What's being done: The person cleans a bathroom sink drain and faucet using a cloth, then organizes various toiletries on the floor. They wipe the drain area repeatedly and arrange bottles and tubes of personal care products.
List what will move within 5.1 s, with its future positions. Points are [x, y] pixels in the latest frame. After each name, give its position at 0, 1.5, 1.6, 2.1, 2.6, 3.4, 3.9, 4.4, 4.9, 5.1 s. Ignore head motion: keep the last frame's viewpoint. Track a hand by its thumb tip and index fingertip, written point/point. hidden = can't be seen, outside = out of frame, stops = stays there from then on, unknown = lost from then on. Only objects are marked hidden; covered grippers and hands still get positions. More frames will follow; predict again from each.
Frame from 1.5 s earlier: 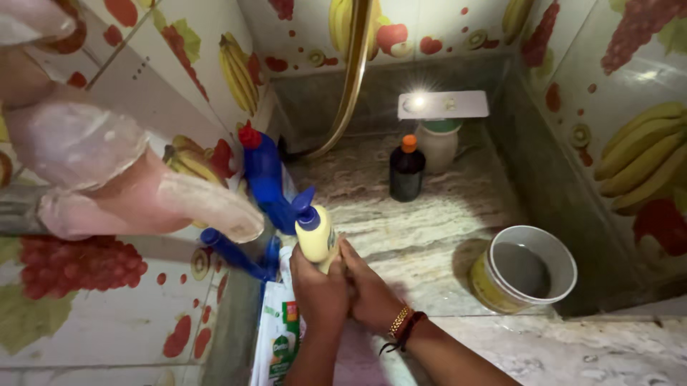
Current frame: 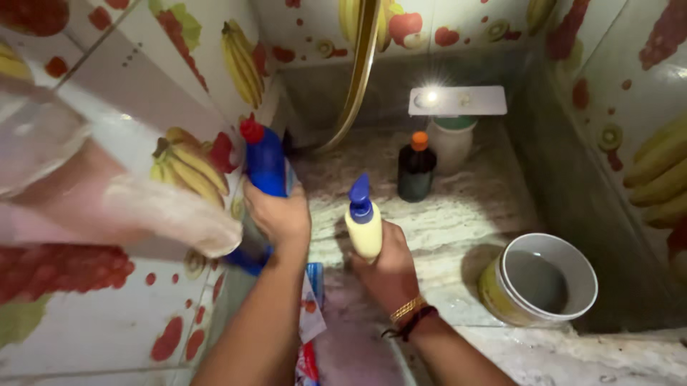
cream pump bottle with blue top: [364, 225] [555, 138] [560, 142] [543, 139] [563, 142] [567, 139] [561, 145] stops
blue cleaner bottle with red cap: [266, 169] [520, 164] [528, 163] [519, 163] [522, 158] [528, 147] [522, 152] stops
dark bottle with orange cap: [415, 169] [415, 169] [415, 169] [415, 169] [415, 169] [415, 169] [415, 169] [415, 169] [428, 164] [452, 181]
left hand: [292, 180]/[243, 171] [523, 193]/[496, 177] [530, 190]/[507, 177] [524, 187]/[499, 177] [528, 186]/[499, 178] [517, 190]/[506, 172] [492, 222]/[477, 186] [400, 190]/[386, 165] [431, 176]/[425, 167] [449, 189]/[445, 179]
right hand: [350, 248]/[369, 214] [529, 159]/[553, 149] [530, 158]/[552, 148] [527, 161]/[541, 161] [531, 197]/[547, 191] [553, 173]/[552, 180] [544, 179]/[562, 199] [414, 176]/[446, 158] [418, 172]/[442, 162] [442, 185]/[471, 176]

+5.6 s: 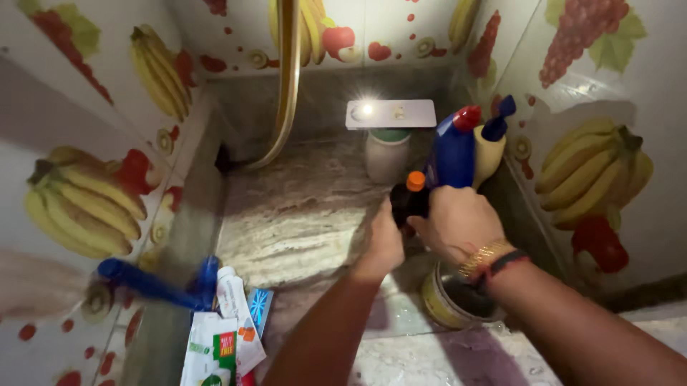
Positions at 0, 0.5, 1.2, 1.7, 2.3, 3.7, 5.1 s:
yellow plastic tub with white rim: [459, 296] [459, 296] [459, 296] [459, 296] [470, 292] [381, 278] [382, 284]
left hand: [410, 213]/[398, 184] [433, 278]/[416, 240] [414, 320]/[412, 290] [421, 319]/[419, 295] [417, 317]/[416, 297] [357, 280]/[338, 241] [358, 277]/[353, 238]
right hand: [411, 222]/[439, 220] [495, 272]/[492, 262] [463, 292]/[465, 291] [463, 284]/[470, 280] [467, 281]/[472, 278] [391, 233]/[372, 217] [382, 251]/[368, 238]

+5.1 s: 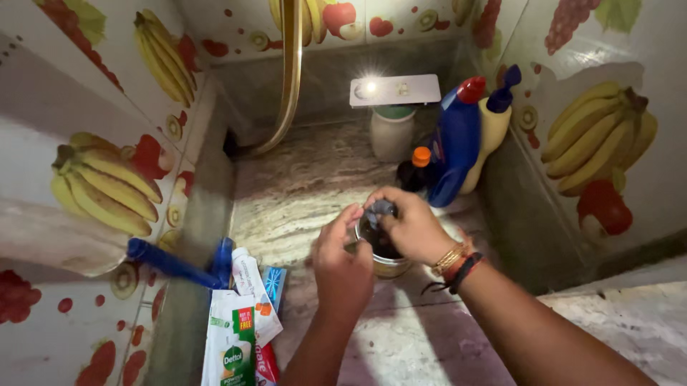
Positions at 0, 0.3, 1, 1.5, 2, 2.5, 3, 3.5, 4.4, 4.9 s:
gray cloth: [379, 213] [373, 222] [362, 234] [363, 234] [368, 225] [368, 215] [354, 213] [335, 216] [338, 235] [330, 213]
left hand: [359, 243]/[354, 206] [366, 249]/[365, 210] [364, 246]/[361, 201] [367, 245]/[360, 202] [371, 237]/[352, 207] [369, 234]/[353, 207] [342, 221]/[332, 207] [316, 212]/[314, 199] [315, 208]/[312, 209] [317, 208]/[317, 215]
right hand: [383, 218]/[368, 206] [368, 224]/[371, 217] [362, 209]/[371, 222] [365, 204]/[370, 220] [365, 201]/[360, 208] [373, 212]/[367, 201] [372, 191]/[371, 187] [354, 238]/[353, 222] [353, 241]/[375, 240] [352, 199]/[355, 213]

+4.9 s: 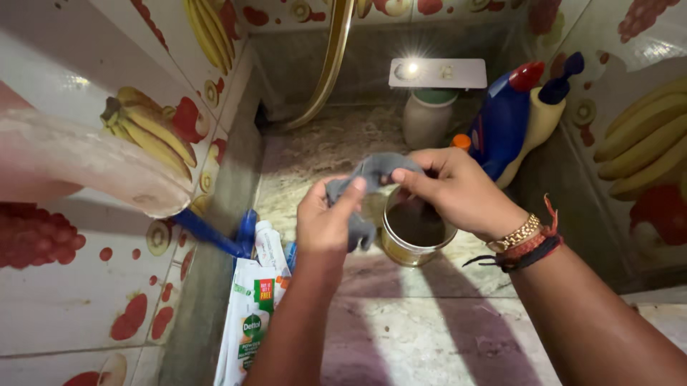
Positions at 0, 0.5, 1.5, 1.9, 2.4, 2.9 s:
gray cloth: [368, 188] [367, 208] [376, 210] [383, 201] [376, 201] [383, 194]
left hand: [356, 181]/[353, 189] [355, 185]/[366, 175] [375, 207]/[346, 128] [354, 194]/[334, 140] [363, 198]/[351, 189] [382, 207]/[367, 175]
right hand: [395, 174]/[395, 190] [394, 188]/[382, 154] [388, 163]/[365, 183] [385, 181]/[379, 159] [402, 195]/[401, 181] [392, 168]/[397, 165]

